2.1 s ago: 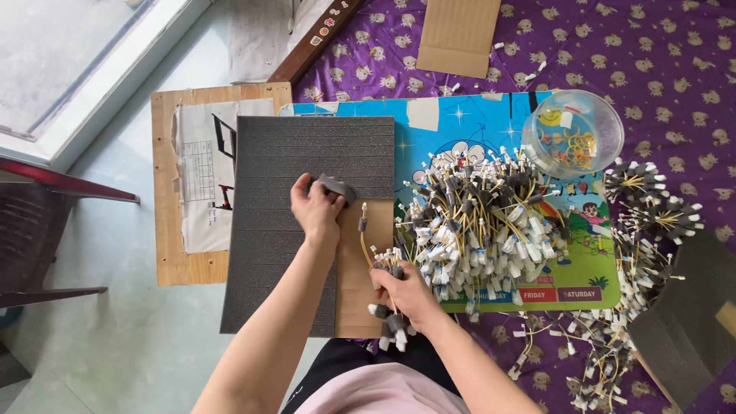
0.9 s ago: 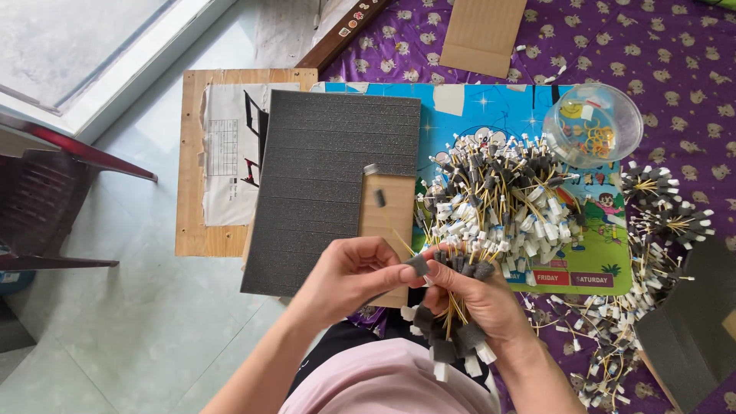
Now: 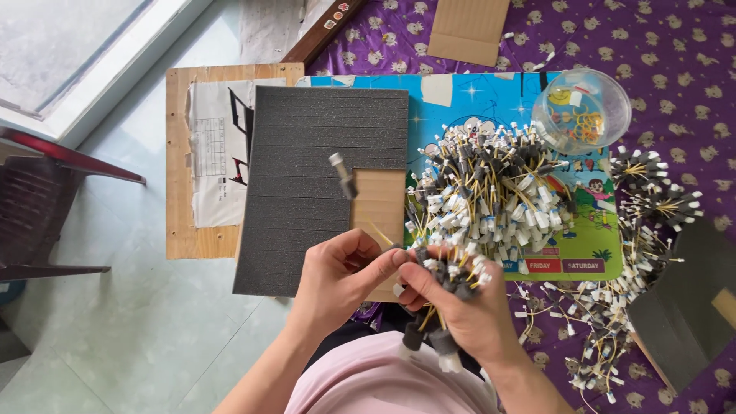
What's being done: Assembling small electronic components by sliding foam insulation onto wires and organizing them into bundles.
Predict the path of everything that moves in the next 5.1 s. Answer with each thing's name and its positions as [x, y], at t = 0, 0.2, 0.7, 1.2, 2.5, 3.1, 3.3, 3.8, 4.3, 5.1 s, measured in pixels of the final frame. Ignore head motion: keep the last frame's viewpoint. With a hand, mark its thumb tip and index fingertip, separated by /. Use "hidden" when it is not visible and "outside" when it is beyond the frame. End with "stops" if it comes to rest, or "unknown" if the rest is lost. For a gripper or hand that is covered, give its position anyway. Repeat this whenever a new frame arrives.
bundle of foam-wrapped wires: [443, 301] [438, 304] [464, 317] [469, 301] [469, 303] [458, 319] [454, 305] [467, 309] [543, 289] [416, 273]
yellow wire with white connectors: [368, 219] [353, 224] [357, 306] hidden [349, 272] [357, 262] [356, 249] hidden hidden hidden
gray foam strip: [407, 255] [413, 260] [387, 271] [422, 272] [409, 269] [412, 280] [409, 285] hidden hidden hidden
left hand: [403, 254]/[370, 275] [402, 246]/[385, 268] [364, 248]/[378, 240] [416, 276]/[419, 270] [400, 287]/[401, 228] [416, 300]/[406, 266] [416, 301]/[402, 278] [445, 326]/[424, 338] [459, 189]/[467, 188] [405, 176]/[402, 156]
right hand: [405, 271]/[410, 258] [397, 274]/[405, 282] [431, 284]/[418, 283] [430, 265]/[438, 275] [432, 266]/[434, 260] [425, 259]/[434, 300] [425, 252]/[414, 261] [445, 278]/[427, 248] [532, 251]/[533, 248] [389, 264]/[399, 216]

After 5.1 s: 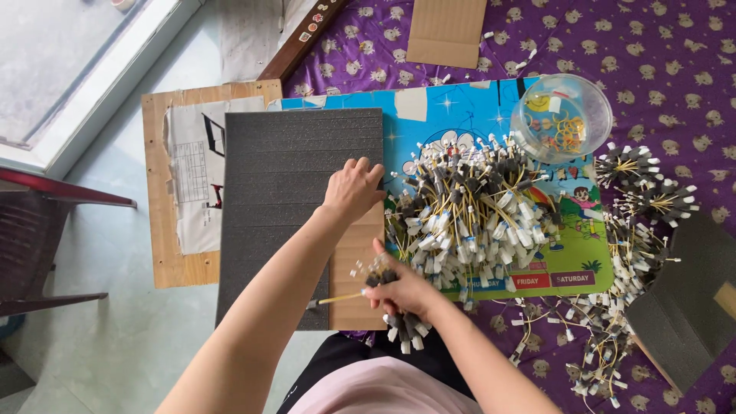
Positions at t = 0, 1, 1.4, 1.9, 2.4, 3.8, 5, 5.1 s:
bundle of foam-wrapped wires: [396, 301] [418, 350] [425, 345] [416, 358] [415, 367] [424, 357] [424, 370] [426, 369]
yellow wire with white connectors: [339, 299] [348, 387] [341, 324] [319, 282] [317, 285] hidden [288, 329] [290, 331]
gray foam strip: hidden [357, 270] [256, 287] [348, 320] [356, 319] [347, 358] [359, 326] [361, 327]
left hand: [382, 197]/[377, 177] [351, 279]/[351, 229] [274, 278]/[281, 283] [346, 331]/[356, 350] [356, 332]/[359, 353] [333, 357]/[335, 346] [358, 370]/[371, 299] [360, 370]/[372, 304]
right hand: [366, 295]/[376, 241] [392, 355]/[367, 266] [390, 330]/[393, 317] [379, 322]/[384, 311] [376, 334]/[390, 334] [384, 332]/[397, 336] [385, 341]/[393, 329] [389, 336]/[393, 325]

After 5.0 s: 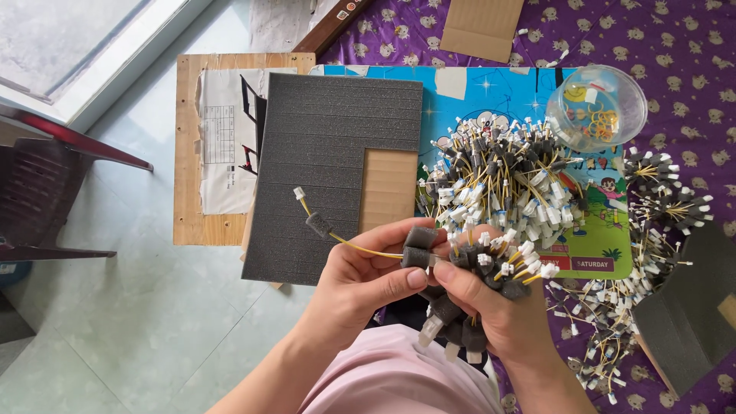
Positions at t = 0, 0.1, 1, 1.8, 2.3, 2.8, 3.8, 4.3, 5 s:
bundle of foam-wrapped wires: [477, 293] [479, 293] [467, 293] [524, 277] [450, 286] [471, 291] [417, 227] [443, 247] [453, 287]
yellow wire with white connectors: [351, 245] [352, 247] [427, 262] hidden hidden hidden hidden hidden hidden
yellow wire with white connectors: hidden hidden hidden hidden hidden [410, 251] [375, 219] [411, 158] [388, 229]
yellow wire with white connectors: hidden hidden hidden hidden hidden [389, 216] hidden hidden [367, 216]
gray foam strip: [419, 248] [420, 249] [431, 315] hidden hidden hidden hidden hidden hidden
gray foam strip: hidden hidden hidden hidden hidden hidden [347, 104] [361, 148] [393, 255]
left hand: [423, 278]/[432, 225] [425, 278]/[435, 227] [428, 296]/[401, 332] [476, 192]/[473, 200] [423, 222]/[407, 195] [388, 199]/[376, 219] [327, 78]/[327, 48] [390, 191]/[403, 166] [395, 255]/[385, 262]
right hand: [441, 265]/[447, 258] [445, 262]/[448, 254] [447, 242]/[426, 236] [506, 230]/[502, 237] [420, 265]/[426, 272] [443, 276]/[434, 271] [405, 216]/[402, 218] [438, 213]/[426, 210] [429, 251]/[430, 239]

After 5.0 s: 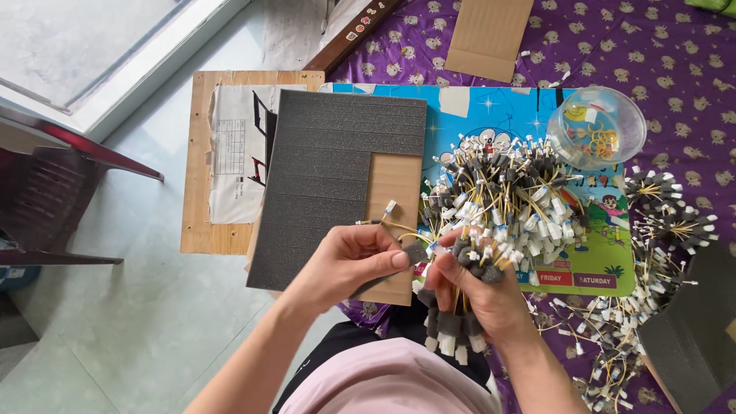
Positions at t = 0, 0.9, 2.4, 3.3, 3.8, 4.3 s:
bundle of foam-wrapped wires: [462, 293] [463, 299] [477, 299] [477, 306] [480, 303] [472, 305]
yellow wire with white connectors: [400, 236] [412, 234] hidden [377, 243] [367, 294] [419, 255]
gray foam strip: [405, 260] [423, 257] [428, 279] [420, 260] [426, 261] [408, 280]
left hand: [406, 260]/[397, 268] [423, 261]/[410, 276] [427, 289]/[432, 283] [407, 287]/[412, 211] [426, 290]/[420, 243] [425, 294]/[416, 275]
right hand: [439, 258]/[440, 247] [433, 273]/[450, 268] [441, 257]/[446, 276] [443, 280]/[439, 269] [450, 256]/[447, 285] [446, 256]/[423, 244]

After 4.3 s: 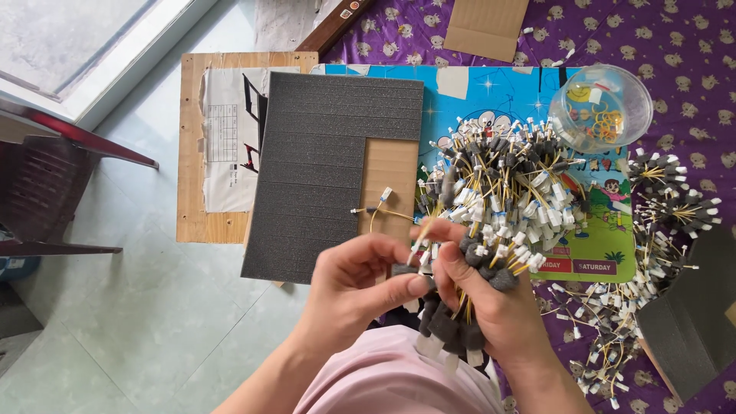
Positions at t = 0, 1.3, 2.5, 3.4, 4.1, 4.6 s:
bundle of foam-wrapped wires: [471, 299] [426, 244] [418, 248] [428, 313] [430, 303] [444, 282]
yellow wire with white connectors: [374, 215] [377, 223] [366, 239] [374, 355] [356, 334] [353, 216]
gray foam strip: hidden hidden [326, 75] hidden [341, 242] [258, 214]
left hand: [423, 288]/[413, 269] [376, 221]/[379, 214] [320, 69]/[321, 62] [380, 248]/[378, 218] [354, 224]/[358, 234] [234, 199]/[260, 217]
right hand: [445, 248]/[421, 235] [400, 215]/[403, 223] [394, 229]/[404, 184] [404, 295]/[381, 225] [399, 285]/[396, 209] [427, 243]/[420, 249]

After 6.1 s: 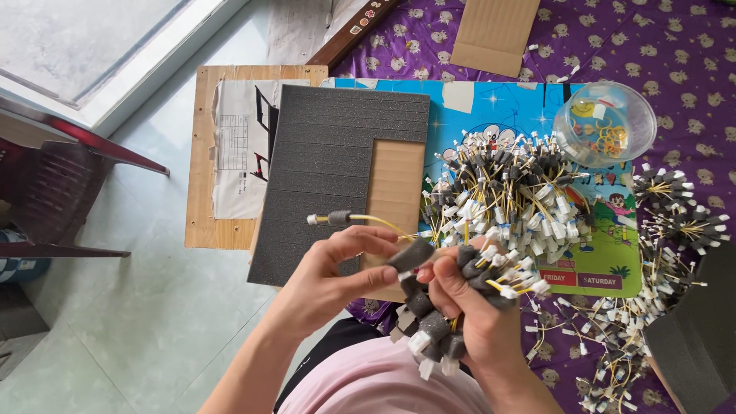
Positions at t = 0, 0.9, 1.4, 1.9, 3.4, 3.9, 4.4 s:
bundle of foam-wrapped wires: [460, 305] [464, 309] [460, 324] [459, 327] [457, 309] [455, 311] [447, 312]
yellow wire with white connectors: [373, 220] [357, 252] [354, 316] [350, 320] [355, 232] [341, 262] [337, 274]
gray foam strip: [409, 256] [401, 270] [400, 301] [386, 285] [410, 244] [402, 259] [395, 271]
left hand: [395, 274]/[401, 261] [387, 287]/[401, 264] [364, 221]/[391, 221] [376, 250]/[395, 251] [410, 282]/[417, 234] [405, 284]/[409, 238] [403, 285]/[398, 265]
right hand: [439, 263]/[454, 273] [442, 270]/[440, 263] [427, 295]/[421, 290] [425, 303]/[418, 297] [431, 272]/[430, 259] [430, 266]/[441, 260] [419, 255]/[420, 297]

